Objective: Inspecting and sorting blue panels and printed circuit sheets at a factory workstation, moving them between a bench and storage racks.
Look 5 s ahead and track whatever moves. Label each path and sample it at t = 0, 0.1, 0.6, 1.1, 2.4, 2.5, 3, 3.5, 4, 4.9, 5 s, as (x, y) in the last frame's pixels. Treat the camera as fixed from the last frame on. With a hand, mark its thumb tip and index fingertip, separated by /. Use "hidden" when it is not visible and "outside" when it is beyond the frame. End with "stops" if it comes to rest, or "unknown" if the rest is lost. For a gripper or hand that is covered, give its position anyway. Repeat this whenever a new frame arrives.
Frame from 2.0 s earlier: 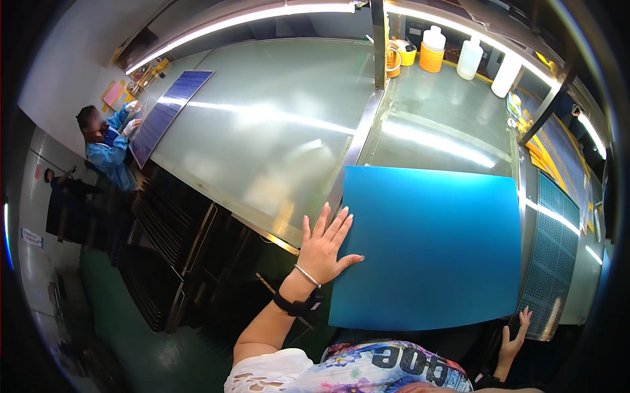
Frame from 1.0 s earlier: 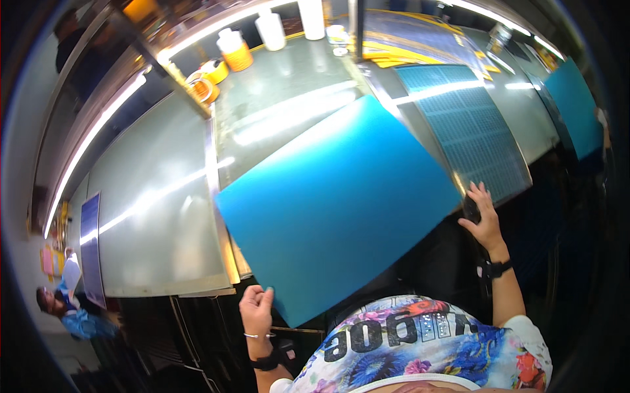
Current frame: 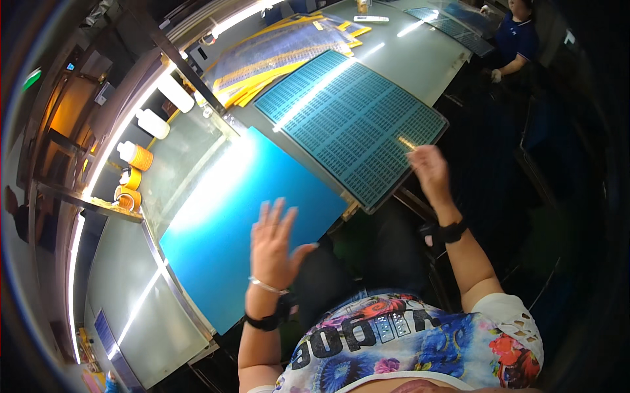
blue panel: (352, 123) (352, 123) (382, 97) (354, 116) stops
transparent circuit pattern film: (352, 123) (352, 123) (381, 97) (350, 119) (317, 74) (283, 115) (308, 170) (253, 230) (250, 232) (242, 236) (241, 235)
left hand: (310, 244)/(292, 210) (342, 242)/(328, 206) (321, 230)/(324, 206) (345, 188)/(329, 162) (374, 164)/(347, 135) (362, 166)/(339, 139) (224, 216)/(237, 208) (211, 321)/(203, 317) (216, 332)/(216, 333) (224, 325)/(224, 332) (225, 325)/(226, 332)
right hand: (411, 158)/(413, 151) (438, 143)/(445, 141) (466, 86)/(458, 91) (404, 181)/(389, 158) (508, 58)/(491, 44) (485, 100)/(473, 88) (420, 179)/(416, 157) (346, 206)/(352, 202) (345, 211)/(352, 205) (350, 203)/(359, 199) (350, 204)/(359, 199)

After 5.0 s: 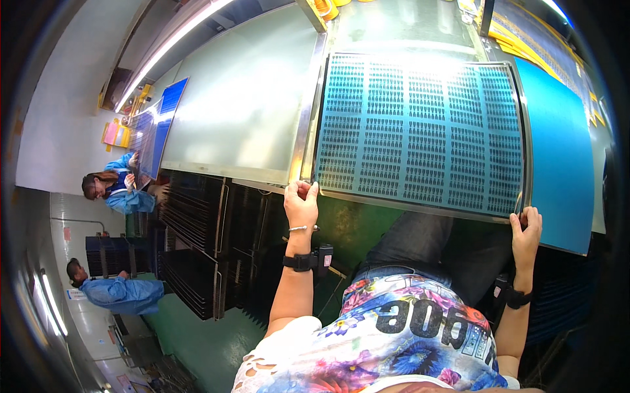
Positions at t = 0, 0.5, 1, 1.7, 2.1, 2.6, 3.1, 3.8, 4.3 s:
blue panel: (421, 131) (421, 131) (421, 131) (424, 133) (420, 157) (426, 165) (425, 170) (447, 64) (417, 133)
blue panel: (559, 150) (559, 150) (559, 150) (559, 150) (559, 150) (559, 150) (559, 150) (559, 150) (561, 163)
transparent circuit pattern film: (421, 134) (424, 136) (429, 133) (424, 130) (418, 152) (422, 158) (422, 165) hidden hidden
left hand: (315, 184)/(308, 189) (306, 181)/(312, 191) (314, 192)/(298, 182) (358, 93)/(335, 60) (361, 108)/(335, 77) (368, 120)/(347, 97) (336, 220)/(313, 185) (298, 79)/(302, 29) (416, 172)/(405, 125)
right hand: (515, 215)/(523, 221) (511, 214)/(523, 204) (509, 111)/(505, 91) (509, 101)/(505, 80) (523, 173)/(519, 140) (523, 260)/(523, 232) (518, 241)/(519, 219) (564, 57)/(559, 74) (577, 243)/(575, 253)

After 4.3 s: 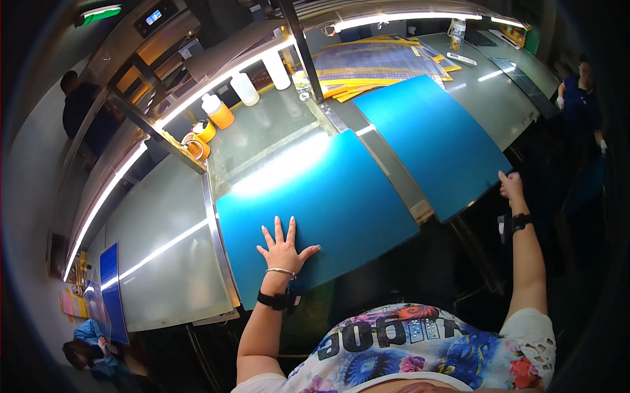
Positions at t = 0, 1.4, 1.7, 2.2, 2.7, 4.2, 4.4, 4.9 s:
blue panel: (438, 140) (426, 145) stops
transparent circuit pattern film: hidden (423, 147) (420, 144) (417, 146) (414, 147) (313, 219) stops
right hand: (497, 172)/(503, 179) (449, 224)/(448, 213) (458, 204)/(457, 202) unknown

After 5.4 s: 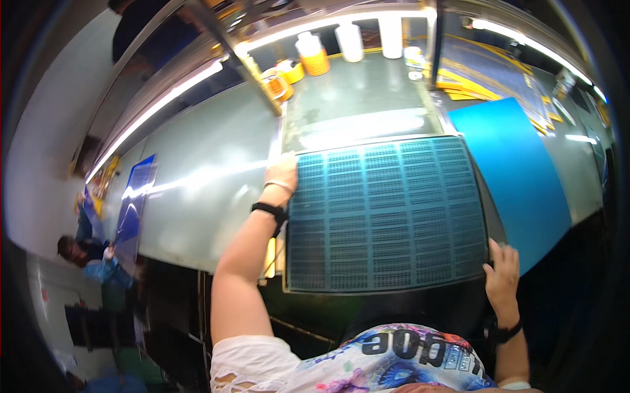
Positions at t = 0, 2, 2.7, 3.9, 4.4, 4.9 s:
blue panel: (517, 177) (517, 177) (517, 177) (494, 210) hidden hidden
left hand: (286, 166)/(288, 158) (277, 274)/(285, 273) (455, 242)/(457, 238) (410, 252)/(416, 254) (514, 262)/(515, 251) (495, 274)/(496, 256)
right hand: (489, 265)/(493, 244) (482, 286)/(476, 267) unknown

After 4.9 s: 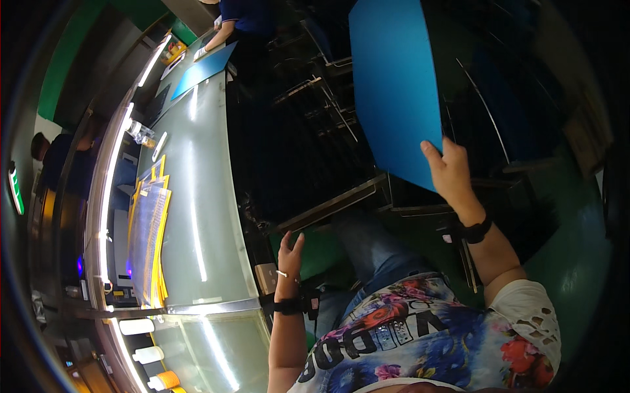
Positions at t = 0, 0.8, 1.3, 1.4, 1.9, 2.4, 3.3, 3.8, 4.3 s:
blue panel: (396, 88) (364, 89) (347, 90) (345, 87) (342, 89) (344, 90) hidden hidden hidden
slotted metal panel rack: (310, 157) (310, 157) (310, 157) (310, 157) (310, 157) (310, 157) (310, 157) (304, 152) (332, 157)
left hand: (300, 236)/(289, 232) (274, 248)/(271, 244) (276, 259)/(268, 255) (275, 261)/(268, 255) (276, 261)/(268, 257) (281, 260)/(273, 257) (268, 230)/(266, 230) (277, 244)/(280, 238) (276, 233)/(269, 235)
right hand: (424, 143)/(427, 145) (370, 140)/(372, 138) (375, 123)/(377, 122) (374, 122)/(375, 121) (368, 119)/(369, 119) (373, 119)/(375, 119) (361, 130)/(365, 130) (375, 165)/(377, 169) (396, 169)/(393, 172)

